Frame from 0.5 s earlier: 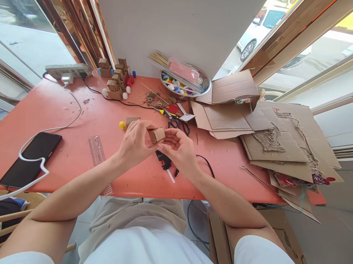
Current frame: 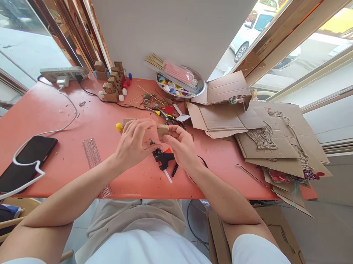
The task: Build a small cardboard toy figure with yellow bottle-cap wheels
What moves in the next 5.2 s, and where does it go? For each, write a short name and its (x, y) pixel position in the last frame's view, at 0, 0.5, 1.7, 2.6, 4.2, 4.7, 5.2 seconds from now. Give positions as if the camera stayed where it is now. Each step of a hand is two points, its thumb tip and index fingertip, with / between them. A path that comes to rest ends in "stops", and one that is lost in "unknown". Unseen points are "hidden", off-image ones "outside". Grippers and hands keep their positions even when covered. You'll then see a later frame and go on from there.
small folded cardboard box: (163, 133) (169, 129) (158, 145) (156, 143) (142, 118) (141, 115) (142, 115)
left hand: (161, 141)/(153, 128) (140, 115)/(138, 118) (160, 152)/(162, 134) (153, 148)/(155, 134) (145, 120)/(138, 113) (145, 121)/(132, 107) (146, 121)/(133, 106)
right hand: (157, 135)/(163, 131) (165, 127)/(166, 130) (155, 155)/(159, 143) (152, 150)/(162, 124) unknown

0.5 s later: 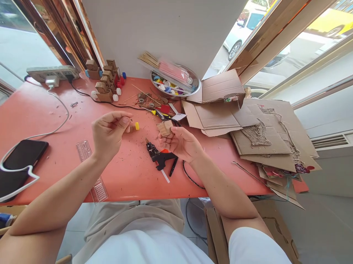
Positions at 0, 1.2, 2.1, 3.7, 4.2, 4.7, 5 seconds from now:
small folded cardboard box: (165, 128) (154, 146) (153, 143) (138, 118) (136, 115) (137, 115) (148, 128)
left hand: (134, 115)/(133, 119) (157, 152)/(158, 134) (150, 148)/(151, 134) (140, 121)/(133, 113) (140, 121)/(127, 107) (142, 122)/(127, 106) (151, 136)/(139, 116)
right hand: (161, 127)/(162, 130) (151, 155)/(156, 143) (148, 151)/(158, 124) unknown

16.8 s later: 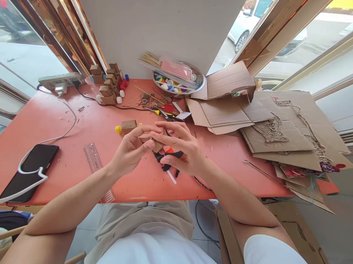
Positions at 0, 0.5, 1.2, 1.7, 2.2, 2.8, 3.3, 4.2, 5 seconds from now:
small folded cardboard box: (157, 144) (139, 124) (126, 107) (115, 106) (115, 100) (116, 114) (119, 116) stops
left hand: (156, 142)/(161, 134) (136, 116)/(136, 115) (119, 98)/(119, 101) (103, 102)/(113, 99) (107, 93)/(108, 96) (111, 116)/(118, 104) (116, 121)/(118, 110) (121, 126)/(121, 113) (122, 124)/(122, 113)
right hand: (160, 161)/(144, 136) (218, 114)/(196, 123) (166, 119)/(172, 123) (92, 124)/(118, 121) (201, 55)/(206, 95) (108, 118)/(118, 105) (118, 118)/(124, 116) (126, 121)/(129, 123) (113, 131)/(129, 120)

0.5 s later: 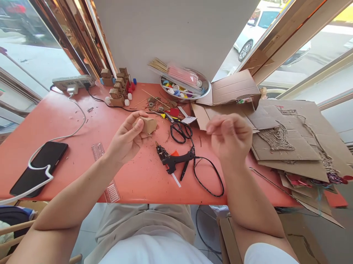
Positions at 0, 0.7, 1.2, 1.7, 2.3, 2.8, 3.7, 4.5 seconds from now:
small folded cardboard box: (148, 126) (135, 109) (127, 109) (125, 103) (129, 116) (132, 118) stops
left hand: (147, 119)/(145, 117) (129, 101)/(129, 104) (118, 104)/(124, 102) (119, 96)/(119, 99) (125, 118)/(130, 107) (130, 123)/(131, 113) (134, 128)/(133, 115) (135, 126)/(134, 115)
right hand: (227, 120)/(203, 128) (173, 122)/(179, 127) (106, 124)/(128, 123) (212, 65)/(214, 101) (122, 120)/(131, 108) (131, 120)/(136, 119) (137, 123)/(140, 125) (127, 133)/(141, 123)

